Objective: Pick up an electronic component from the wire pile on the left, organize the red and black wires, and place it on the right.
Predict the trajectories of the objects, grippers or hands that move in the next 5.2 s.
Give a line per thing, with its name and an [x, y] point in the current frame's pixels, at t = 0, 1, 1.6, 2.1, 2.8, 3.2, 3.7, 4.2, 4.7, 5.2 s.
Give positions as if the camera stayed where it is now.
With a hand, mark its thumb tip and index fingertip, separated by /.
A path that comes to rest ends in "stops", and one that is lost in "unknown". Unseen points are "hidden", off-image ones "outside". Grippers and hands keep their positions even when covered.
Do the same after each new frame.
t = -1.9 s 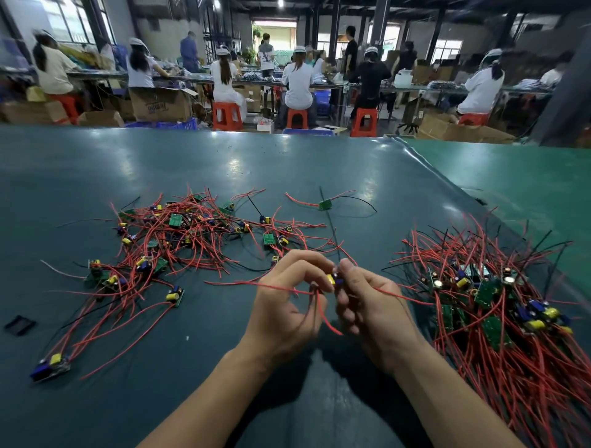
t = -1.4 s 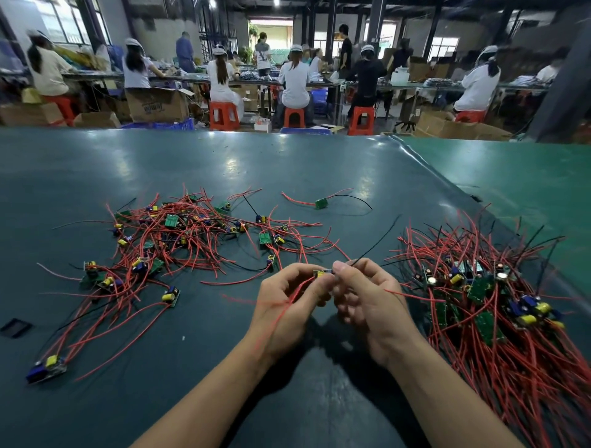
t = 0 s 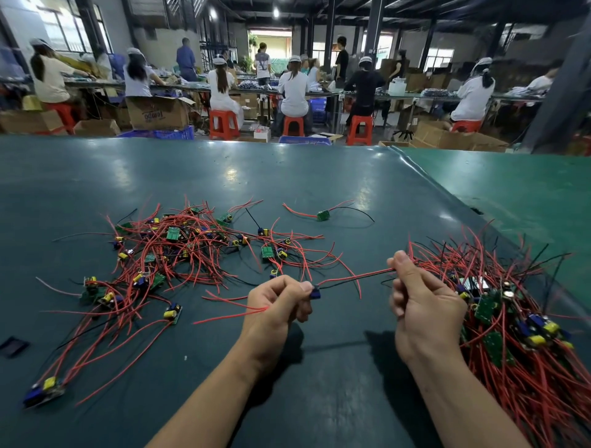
small green circuit board with red and black wires: [312, 293] [326, 299] [277, 293] [286, 300] [323, 290] [325, 291] [325, 292] [323, 299] [311, 289] [313, 288]
left hand: [311, 289]/[308, 307] [324, 296]/[318, 316] [278, 278]/[292, 281] [328, 297]/[307, 269] [337, 296]/[334, 272] [328, 295]/[329, 283] [324, 295]/[324, 289] [321, 298]/[321, 296] [305, 287]/[310, 284] [312, 285]/[312, 285]
right hand: [395, 254]/[388, 270] [351, 273]/[347, 281] [395, 257]/[390, 269] [304, 315]/[299, 284] [335, 285]/[333, 287] [333, 285]/[328, 288] [378, 265]/[366, 269] [396, 262]/[390, 265] [355, 270]/[336, 280] [382, 259]/[376, 267]

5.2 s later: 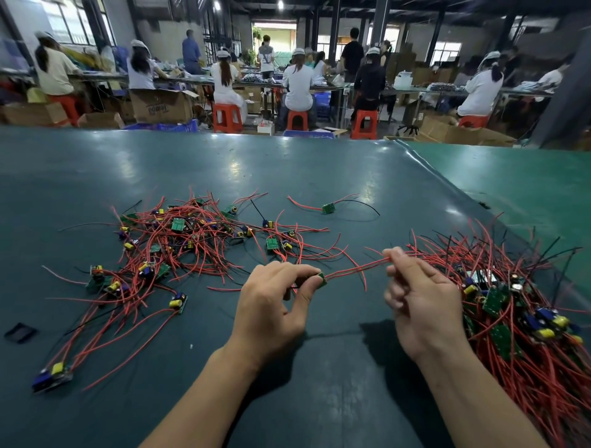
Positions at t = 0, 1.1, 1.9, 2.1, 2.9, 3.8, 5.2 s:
small green circuit board with red and black wires: [319, 279] [455, 291] stops
small green circuit board with red and black wires: [281, 266] [281, 266] [281, 256] [315, 273] [316, 296] [338, 278] [333, 280]
left hand: [318, 276]/[319, 276] [269, 269]/[258, 256] [266, 262]/[269, 264] [288, 268]/[297, 266] [305, 280]/[313, 279] [331, 268]/[335, 294] [330, 279]/[329, 284]
right hand: [390, 251]/[383, 258] [463, 252]/[430, 263] [369, 264]/[354, 287] [357, 259]/[326, 285] [318, 306]/[309, 298] [336, 285]/[341, 281] [340, 277]/[333, 277]

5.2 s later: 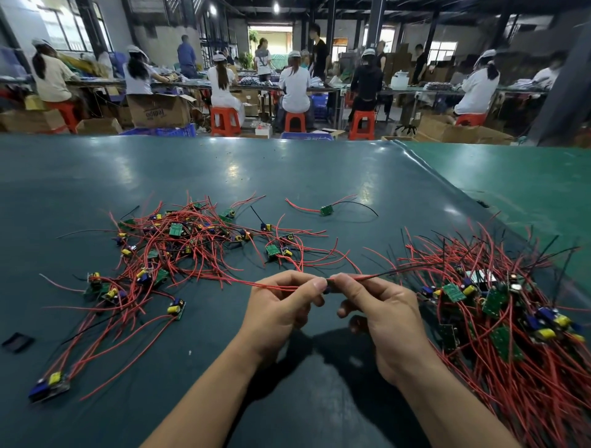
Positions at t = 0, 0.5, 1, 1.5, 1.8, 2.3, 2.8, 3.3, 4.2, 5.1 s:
small green circuit board with red and black wires: [330, 285] [295, 273] [328, 292] [298, 271] [255, 275] [323, 279] [340, 282] [335, 297] [309, 269] [473, 289]
left hand: [328, 283]/[327, 287] [300, 266]/[291, 275] [333, 286]/[319, 299] [299, 265]/[296, 279] [273, 249]/[267, 268] [326, 287]/[314, 282] [330, 286]/[345, 291] [336, 291]/[325, 312] [308, 266]/[305, 290] [303, 292]/[302, 258]
right hand: [338, 280]/[330, 281] [419, 247]/[405, 257] [336, 275]/[323, 287] [396, 257]/[377, 267] [355, 271]/[345, 265] [336, 277]/[325, 298] [345, 279]/[334, 273] [339, 277]/[326, 282] [377, 250]/[352, 284] [396, 256]/[376, 280]

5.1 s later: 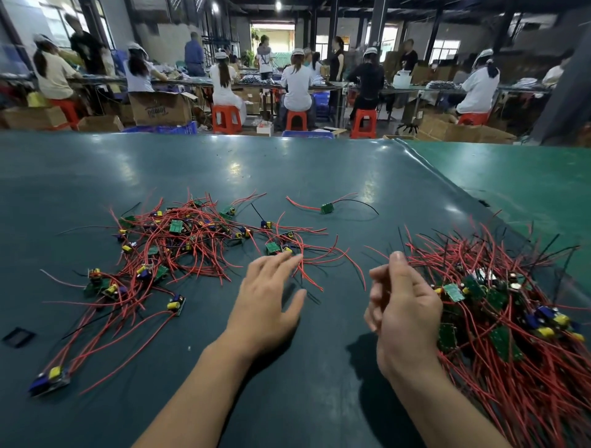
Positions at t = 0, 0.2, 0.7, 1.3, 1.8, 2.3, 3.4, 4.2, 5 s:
small green circuit board with red and black wires: [272, 247] [272, 247] [303, 251] [346, 256] [315, 277] [315, 325] [315, 323] [314, 284] [335, 281]
left hand: [303, 289]/[302, 256] [295, 293]/[315, 268] [314, 272]/[323, 266] [356, 301]/[337, 324] [308, 261]/[321, 253] [334, 289]/[338, 275] [337, 308]/[330, 314] [311, 269]/[322, 271] [333, 297]/[330, 283]
right hand: [396, 253]/[375, 277] [377, 257]/[362, 286] [317, 303]/[323, 266] [362, 260]/[360, 262] [324, 288]/[326, 284] [327, 284]/[325, 315] [348, 266]/[344, 273] [352, 271]/[348, 265] [338, 272]/[337, 281]

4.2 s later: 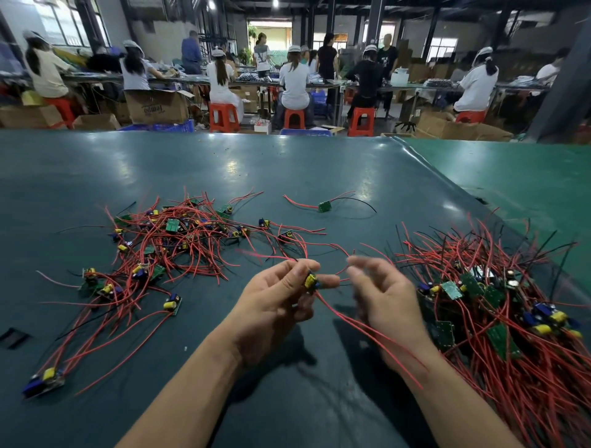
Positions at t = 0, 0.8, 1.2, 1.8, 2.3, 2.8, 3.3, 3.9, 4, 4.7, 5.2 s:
small green circuit board with red and black wires: [310, 282] [331, 279] [323, 279] [271, 248] [310, 280] [404, 249] hidden hidden hidden hidden hidden
small green circuit board with red and black wires: [295, 268] [295, 268] [295, 268] [295, 268] [295, 268] [295, 268] [296, 267] [293, 287] [298, 288] [315, 276] [327, 298]
left hand: [307, 267]/[319, 269] [330, 294]/[327, 281] [327, 293]/[317, 285] [267, 253]/[264, 246] [299, 262]/[319, 271] [208, 244]/[238, 250] [311, 293]/[316, 284] [302, 285]/[296, 274] [305, 285]/[299, 277] [323, 283]/[313, 265] [331, 302]/[333, 298]
right hand: [349, 269]/[345, 263] [335, 269]/[334, 278] [381, 252]/[374, 259] [415, 245]/[406, 254] [311, 287]/[309, 274] [410, 247]/[402, 249] [426, 253]/[408, 251] [345, 280]/[337, 282] [335, 286]/[329, 290] [339, 282]/[329, 279] [327, 282]/[321, 284]

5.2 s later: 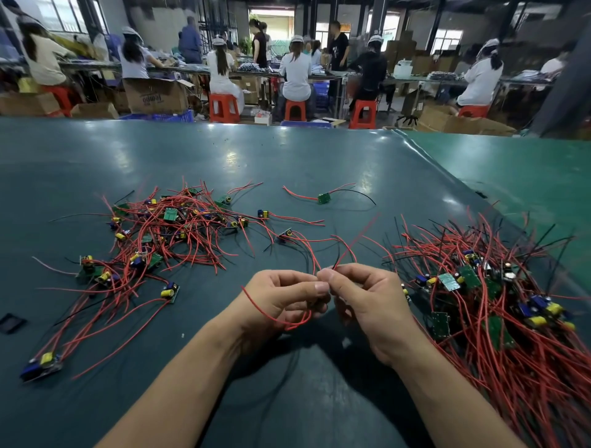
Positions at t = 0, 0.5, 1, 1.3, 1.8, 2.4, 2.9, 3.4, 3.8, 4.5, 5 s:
small green circuit board with red and black wires: [322, 288] [330, 308] [317, 306] [320, 297] [320, 320] [330, 332] [292, 244] [310, 252] [308, 246] [331, 271] [333, 274]
left hand: [326, 292]/[329, 288] [333, 315]/[324, 310] [339, 300]/[324, 300] [325, 292]/[318, 301] [340, 316]/[316, 316] [349, 323]/[352, 328] [286, 245]/[289, 239] [303, 257]/[305, 250] [306, 260]/[296, 245] [326, 283]/[321, 280] [330, 286]/[322, 287]
right hand: [323, 272]/[317, 274] [366, 245]/[361, 250] [376, 239]/[365, 250] [327, 274]/[324, 283] [362, 251]/[353, 266] [385, 251]/[384, 269] [296, 287]/[294, 283] [344, 252]/[322, 266] [330, 254]/[314, 273] [384, 238]/[383, 253] [380, 245]/[380, 237]

